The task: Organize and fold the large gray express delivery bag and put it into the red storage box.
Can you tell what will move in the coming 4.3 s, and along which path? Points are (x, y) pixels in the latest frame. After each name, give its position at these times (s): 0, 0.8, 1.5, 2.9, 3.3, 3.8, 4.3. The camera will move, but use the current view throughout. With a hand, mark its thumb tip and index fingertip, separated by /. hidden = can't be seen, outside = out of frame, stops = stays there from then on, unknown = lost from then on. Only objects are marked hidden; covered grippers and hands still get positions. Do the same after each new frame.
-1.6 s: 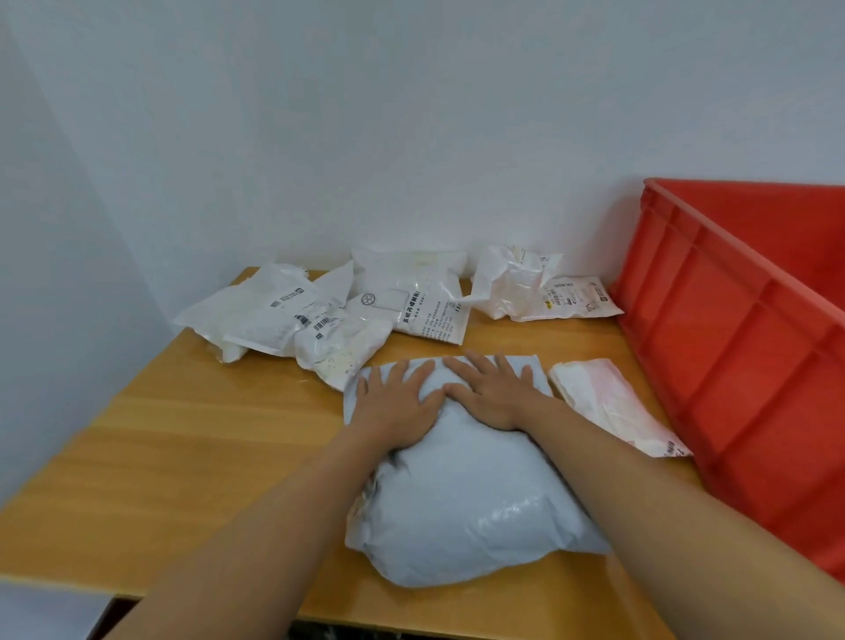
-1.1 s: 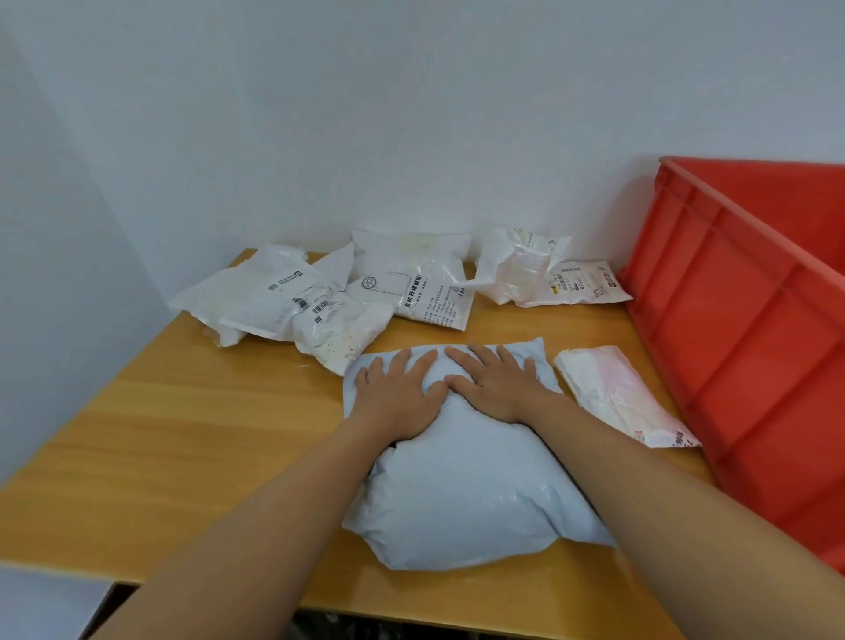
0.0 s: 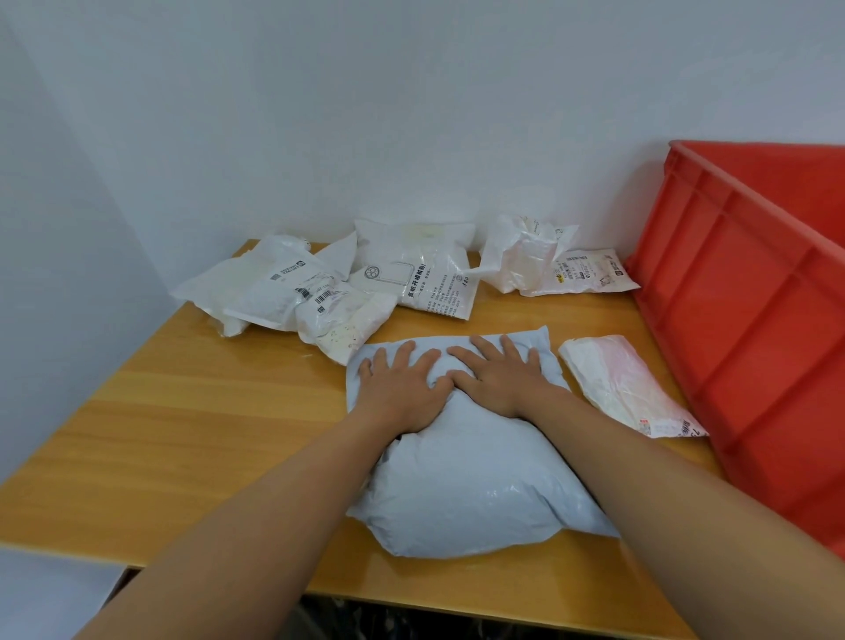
large gray delivery bag: (465, 445) (475, 445) (474, 448) (471, 427) (471, 415) stops
left hand: (446, 372)/(436, 346) (448, 370)/(438, 331) (458, 388)/(440, 349) (468, 420)/(445, 371) (478, 411)/(460, 356) (469, 463)/(458, 391) (473, 469)/(457, 393)
right hand: (448, 369)/(450, 344) (463, 369)/(478, 325) (463, 379)/(476, 343) (457, 380)/(470, 344) (464, 431)/(476, 347) (466, 484)/(469, 381) (467, 485)/(469, 384)

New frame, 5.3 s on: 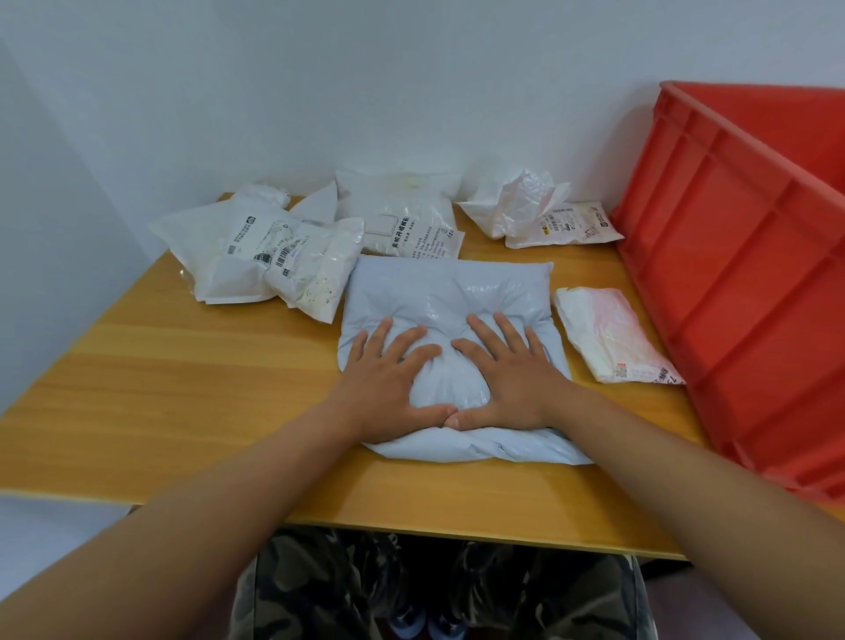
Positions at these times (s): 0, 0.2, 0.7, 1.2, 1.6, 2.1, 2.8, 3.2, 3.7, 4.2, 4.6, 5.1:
large gray delivery bag: (452, 359) (452, 360) (453, 358) (452, 357) (453, 360) (454, 359) (446, 371) (443, 379) (433, 387) (421, 376) (402, 380) (408, 412)
small pink and white packet: (611, 337) (611, 337) (611, 337) (611, 337) (611, 337) (611, 337) (611, 337) (611, 337) (611, 337) (650, 436) (613, 386) (598, 326)
left hand: (452, 407)/(439, 344) (452, 409)/(439, 345) (455, 401)/(444, 331) (455, 426)/(451, 356) (453, 430)/(450, 358) (458, 409)/(450, 363) (423, 373)/(403, 323) (422, 379)/(407, 325) (404, 345)/(435, 327) (450, 338)/(426, 291) (423, 359)/(430, 308) (469, 378)/(450, 320)
right hand: (449, 421)/(452, 336) (451, 424)/(451, 337) (444, 419)/(451, 327) (456, 440)/(453, 357) (454, 441)/(454, 359) (454, 438)/(465, 349) (429, 443)/(447, 361) (481, 309)/(509, 269) (480, 296)/(514, 313) (573, 328)/(598, 312) (585, 340)/(586, 318) (469, 292)/(510, 285)

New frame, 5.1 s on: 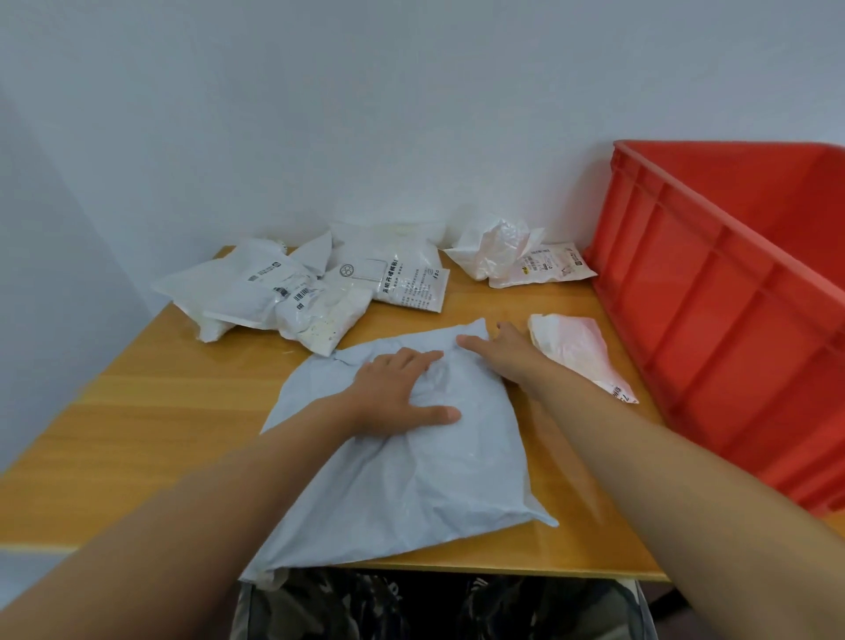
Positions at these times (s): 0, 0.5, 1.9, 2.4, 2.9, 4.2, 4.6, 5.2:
large gray delivery bag: (403, 449) (400, 444) (397, 445) (397, 449) (398, 451) (394, 451) (386, 450) (386, 448)
left hand: (458, 412)/(440, 358) (463, 431)/(443, 357) (377, 333)/(381, 333) (383, 352)/(381, 349) (379, 353)/(380, 342) (380, 347)/(377, 337) (418, 431)/(399, 384) (420, 461)/(396, 400)
right hand: (455, 331)/(494, 323) (442, 350)/(461, 307) (407, 335)/(412, 336) (394, 346)/(406, 332) (394, 347)/(406, 332) (395, 335)/(409, 318) (410, 416)/(415, 372) (412, 438)/(416, 391)

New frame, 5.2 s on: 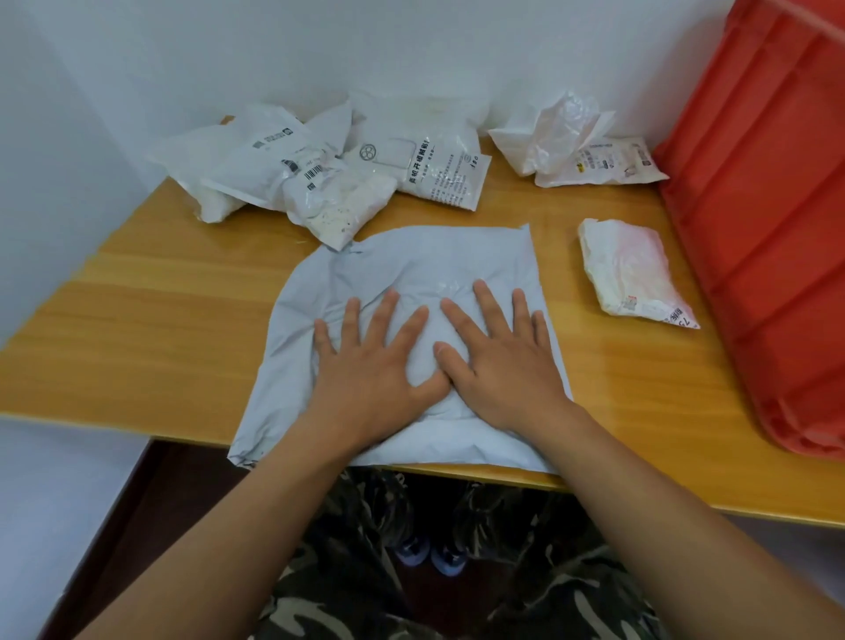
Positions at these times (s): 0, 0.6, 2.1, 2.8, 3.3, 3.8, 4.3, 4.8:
large gray delivery bag: (409, 351) (442, 367) (440, 356) (432, 360) (425, 350) (551, 146) (468, 340) (458, 339)
left hand: (448, 368)/(423, 302) (462, 331)/(446, 255) (409, 463)/(439, 363) (380, 347)/(369, 287) (329, 261)/(345, 187) outside (439, 326)/(447, 270) (436, 422)/(443, 324)
right hand: (439, 343)/(446, 293) (468, 310)/(475, 238) (471, 468)/(437, 362) (450, 461)/(430, 361) (394, 482)/(412, 352) (622, 179)/(608, 165) (546, 296)/(552, 263) (455, 443)/(444, 326)

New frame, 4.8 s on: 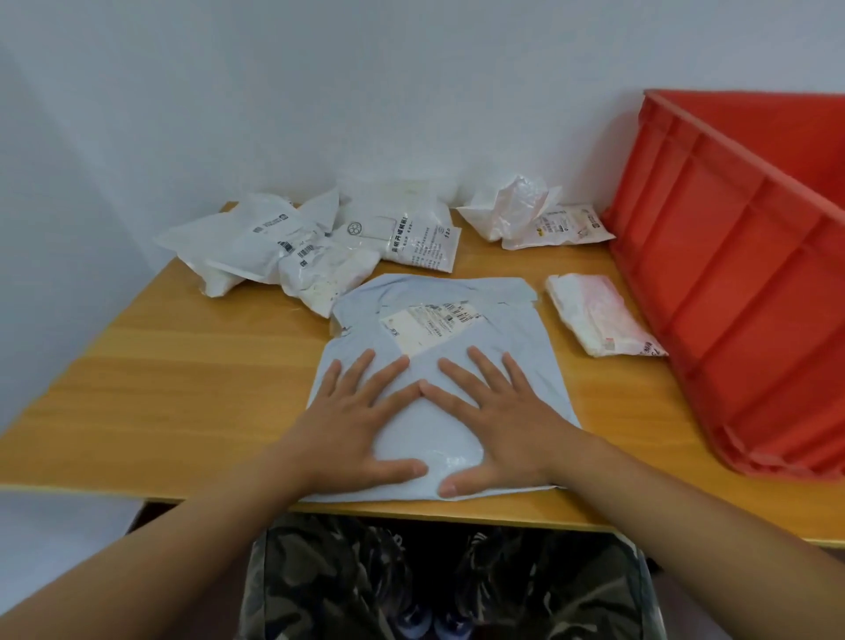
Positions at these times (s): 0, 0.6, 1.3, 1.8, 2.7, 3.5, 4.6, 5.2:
left hand: (422, 466)/(425, 376) (425, 467)/(424, 384) (451, 351)/(435, 307) (448, 335)/(434, 296) (444, 353)/(426, 306) stops
right hand: (441, 487)/(425, 378) (461, 480)/(442, 373) (466, 477)/(450, 382) (449, 367)/(442, 303) (433, 368)/(437, 307) (430, 456)/(435, 369) (429, 453)/(434, 369) (431, 333)/(448, 290)

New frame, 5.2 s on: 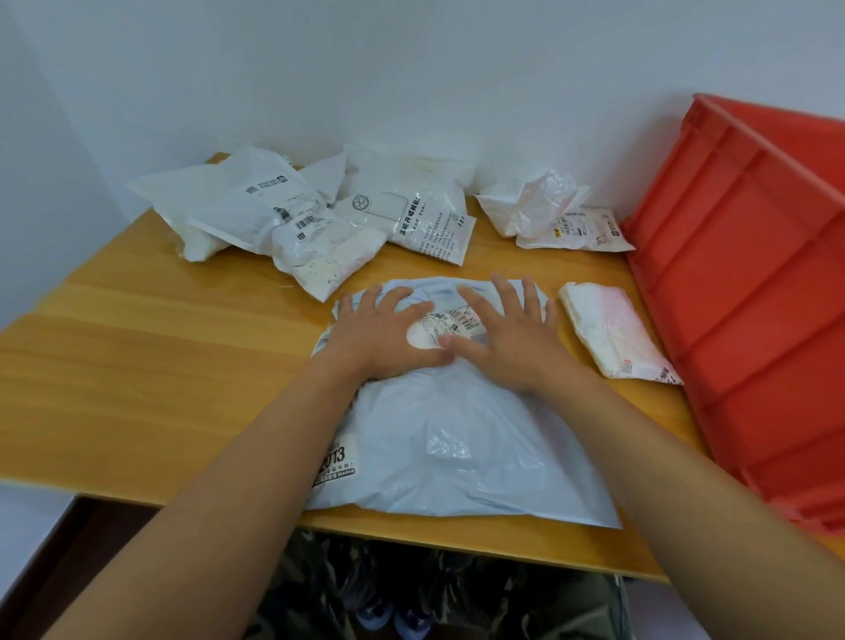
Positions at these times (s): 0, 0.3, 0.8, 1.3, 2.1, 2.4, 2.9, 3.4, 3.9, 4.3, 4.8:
large gray delivery bag: (446, 406) (431, 403) (432, 403) (435, 408) (435, 405) (445, 400) (449, 381) (522, 245) outside outside outside
left hand: (451, 352)/(431, 299) (450, 352)/(430, 298) (450, 354)/(429, 299) (442, 306)/(419, 278) (421, 376)/(393, 326) (355, 350)/(301, 324) (366, 340)/(366, 305) (397, 183)/(393, 137) (619, 15)/outside outside outside
right hand: (440, 333)/(460, 286) (445, 308)/(468, 286) (446, 311)/(470, 286) (441, 301)/(469, 270) (443, 429)/(458, 345) (527, 388)/(568, 368) (533, 386)/(530, 359) (665, 267)/(634, 235) outside outside outside

